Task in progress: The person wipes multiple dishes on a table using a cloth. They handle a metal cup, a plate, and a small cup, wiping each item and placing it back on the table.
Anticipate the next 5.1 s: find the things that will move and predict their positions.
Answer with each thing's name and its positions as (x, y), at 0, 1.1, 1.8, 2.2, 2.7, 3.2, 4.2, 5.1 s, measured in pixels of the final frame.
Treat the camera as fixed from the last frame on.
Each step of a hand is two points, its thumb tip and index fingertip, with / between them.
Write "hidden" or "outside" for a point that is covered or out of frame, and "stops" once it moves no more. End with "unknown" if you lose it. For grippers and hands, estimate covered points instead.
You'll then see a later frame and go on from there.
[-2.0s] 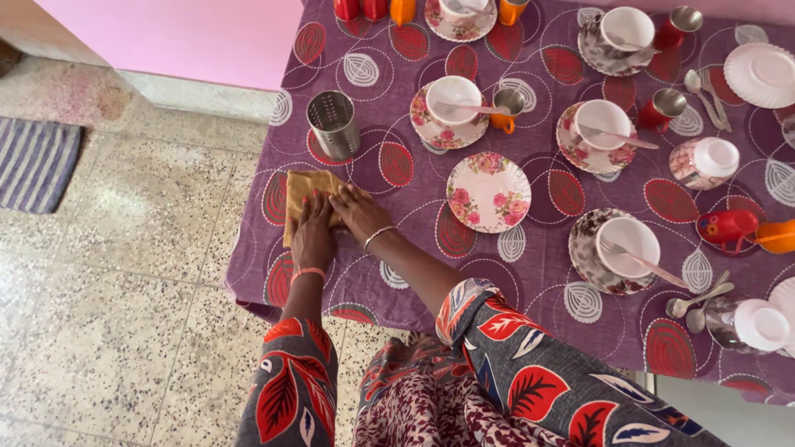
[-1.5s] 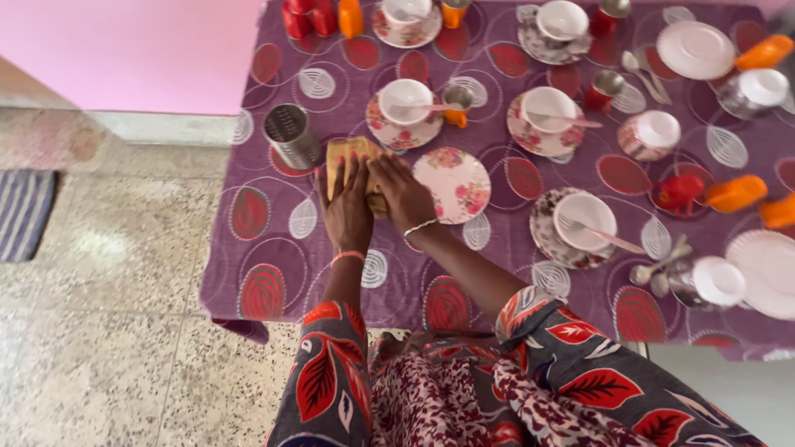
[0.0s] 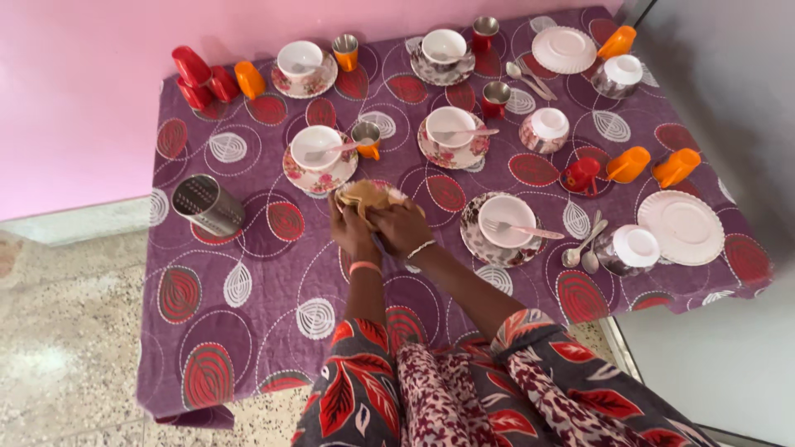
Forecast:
tan cloth: (364, 201) (377, 190) (415, 154) (449, 147) (493, 135) (490, 131) (452, 131) (450, 130)
small white plate with pink flowers: (379, 214) (390, 218) (431, 185) (454, 168) (481, 164) (484, 167) (462, 148) (448, 152)
left hand: (346, 205)/(331, 190) (342, 196)/(361, 186) (374, 171)/(390, 161) (397, 156)/(414, 146) (430, 148)/(446, 141) (432, 158)/(444, 146) (409, 136)/(427, 126) (395, 133)/(409, 128)
right hand: (377, 233)/(367, 213) (364, 222)/(358, 188) (403, 195)/(396, 156) (436, 190)/(429, 155) (479, 169)/(477, 136) (476, 174)/(476, 133) (440, 170)/(436, 137) (463, 161)/(461, 128)

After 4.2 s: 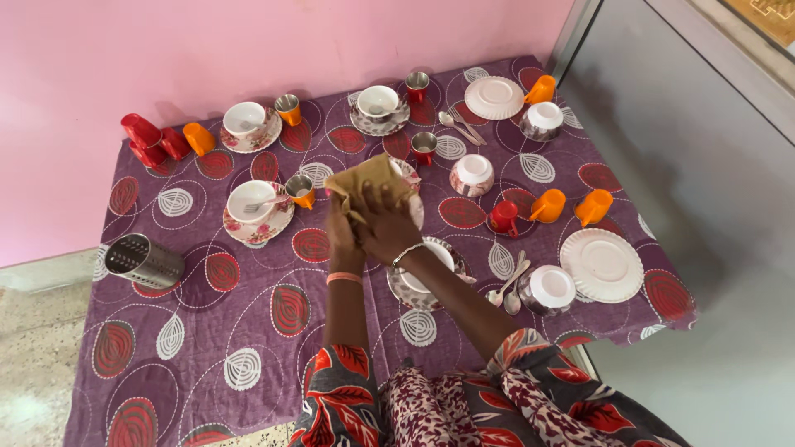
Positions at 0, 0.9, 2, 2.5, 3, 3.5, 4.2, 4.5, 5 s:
tan cloth: (368, 186) (359, 187) (381, 169) (402, 169) (391, 194) (393, 175) (391, 166) (390, 181) (388, 164)
small white plate with pink flowers: (379, 201) (363, 207) (384, 208) (374, 185) (385, 207) (372, 194) (373, 198) (370, 195) (369, 191)
left hand: (331, 192)/(350, 181) (321, 189)/(338, 183) (342, 194)/(346, 199) (335, 183)/(337, 186) (364, 191)/(372, 191) (338, 202)/(343, 200) (338, 194)/(349, 181) (336, 194)/(344, 181) (323, 184)/(330, 177)
right hand: (357, 223)/(354, 192) (375, 215)/(370, 185) (352, 200)/(348, 172) (411, 158)/(408, 144) (392, 173)/(401, 159) (358, 205)/(369, 165) (371, 182)/(373, 147) (362, 208)/(361, 171) (399, 150)/(403, 137)

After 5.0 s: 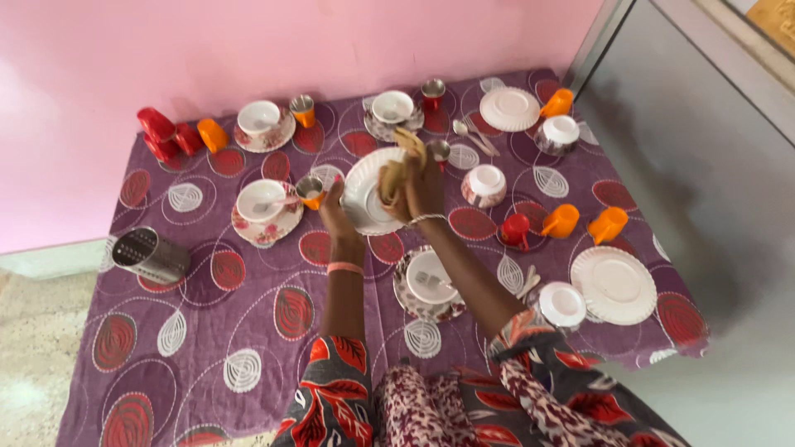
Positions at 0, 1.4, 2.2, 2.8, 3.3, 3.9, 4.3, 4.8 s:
tan cloth: (401, 166) (383, 189) (374, 190) (367, 189) (379, 192) (385, 190) (399, 170) (399, 175)
small white plate with pink flowers: (380, 192) (385, 208) (376, 205) (371, 204) (381, 205) (382, 201) (390, 213) (397, 213)
left hand: (335, 182)/(342, 175) (353, 191)/(359, 181) (340, 189)/(353, 179) (334, 190)/(353, 174) (341, 193)/(355, 182) (344, 190)/(357, 179) (350, 190)/(364, 181) (358, 195)/(370, 180)
right hand: (413, 153)/(418, 140) (367, 217)/(372, 185) (361, 223)/(358, 189) (355, 223)/(351, 190) (366, 226)/(362, 192) (368, 222)/(366, 188) (384, 202)/(384, 166) (385, 211)/(382, 175)

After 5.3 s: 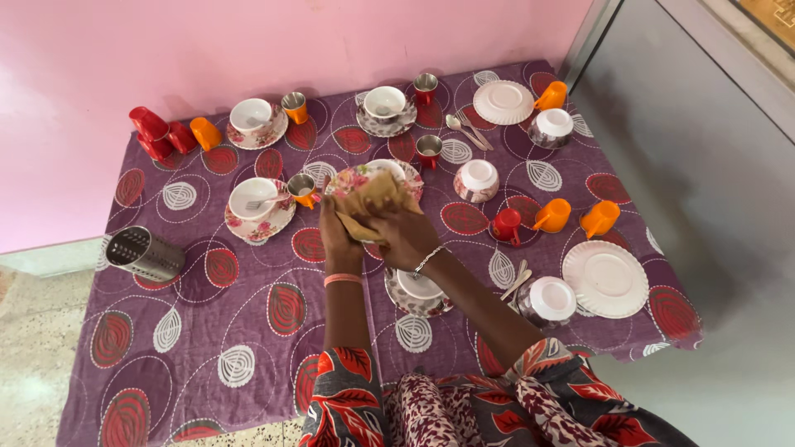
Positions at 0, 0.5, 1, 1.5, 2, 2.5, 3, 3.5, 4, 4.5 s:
tan cloth: (373, 206) (403, 153) (372, 166) (410, 198) (390, 175) (391, 181) (425, 193) (423, 167) (431, 200) (372, 214)
small white plate with pink flowers: (365, 199) (378, 201) (385, 206) (381, 209) (401, 224) (413, 202) (392, 207) (397, 201) (383, 227) (365, 233)
left hand: (325, 196)/(341, 180) (337, 212)/(343, 209) (348, 205)/(352, 197) (345, 213)/(348, 214) (367, 209)/(379, 210) (360, 213)/(375, 197) (360, 221)/(373, 207) (345, 201)/(364, 197) (357, 222)/(377, 205) (331, 225)/(350, 208)
right hand: (372, 243)/(358, 210) (405, 181)/(412, 154) (348, 201)/(341, 175) (416, 178)/(411, 182) (385, 194)/(390, 165) (375, 220)/(366, 197) (404, 218)/(401, 187) (428, 154)/(425, 150) (424, 222)/(427, 197) (372, 232)/(375, 197)

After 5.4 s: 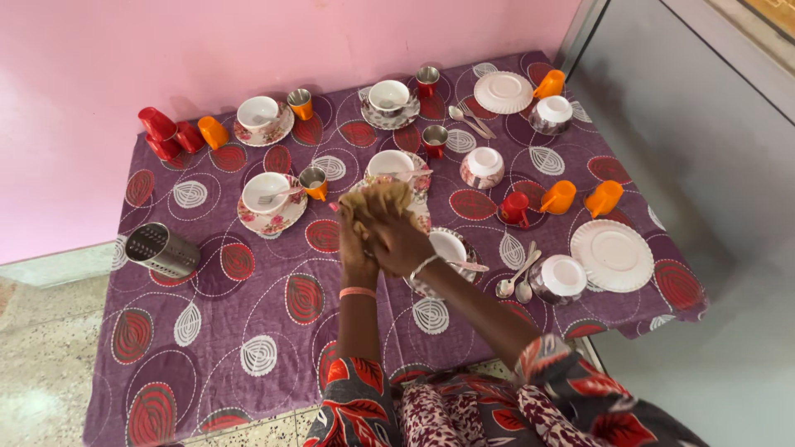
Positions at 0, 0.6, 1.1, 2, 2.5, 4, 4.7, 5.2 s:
tan cloth: (375, 204) (385, 203) (402, 205) (401, 204) (413, 184) (419, 166) (415, 164) (422, 205)
small white plate with pink flowers: (384, 216) (395, 213) (389, 206) (388, 207) (395, 208) (394, 189) (397, 188) (385, 206)
left hand: (339, 207)/(360, 194) (350, 201)/(370, 187) (347, 199)/(372, 184) (348, 200)/(372, 184) (356, 193)/(377, 177) (363, 203)/(362, 193) (373, 196)/(371, 192) (345, 204)/(354, 195)
right hand: (367, 239)/(355, 207) (377, 235)/(366, 204) (389, 229)/(382, 200) (389, 232)/(374, 203) (399, 217)/(389, 181) (404, 175)/(414, 143) (391, 181)/(395, 144) (427, 198)/(422, 175)

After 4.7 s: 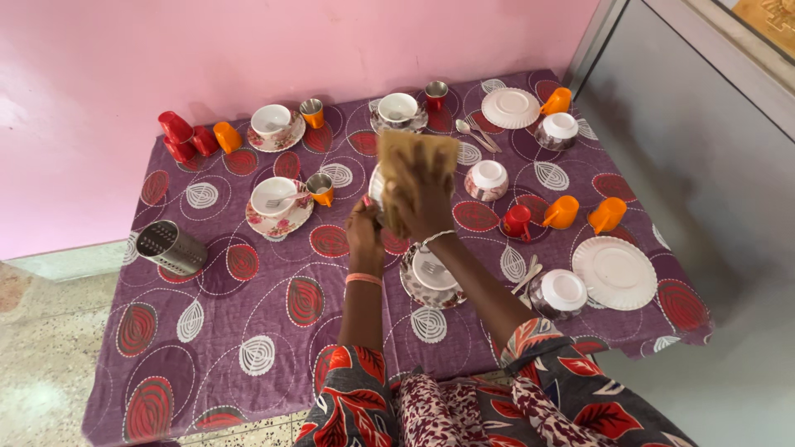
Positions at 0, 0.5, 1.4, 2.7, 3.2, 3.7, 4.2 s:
tan cloth: (416, 171) (423, 212) (384, 197) (382, 199) (354, 229) (374, 221) (399, 198)
small white plate with pink flowers: (400, 195) (387, 212) (387, 215) (369, 232) (354, 248) (377, 232) (399, 206)
left hand: (376, 202)/(374, 198) (348, 209)/(357, 200) (353, 207)/(366, 199) (330, 212)/(340, 233) (316, 235)/(331, 229) (330, 215)/(351, 208) (356, 197)/(378, 189)
right hand: (393, 187)/(398, 151) (428, 205)/(424, 183) (371, 226)/(367, 194) (359, 224)/(360, 191) (333, 272)/(338, 226) (355, 250)/(350, 216) (385, 230)/(376, 203)

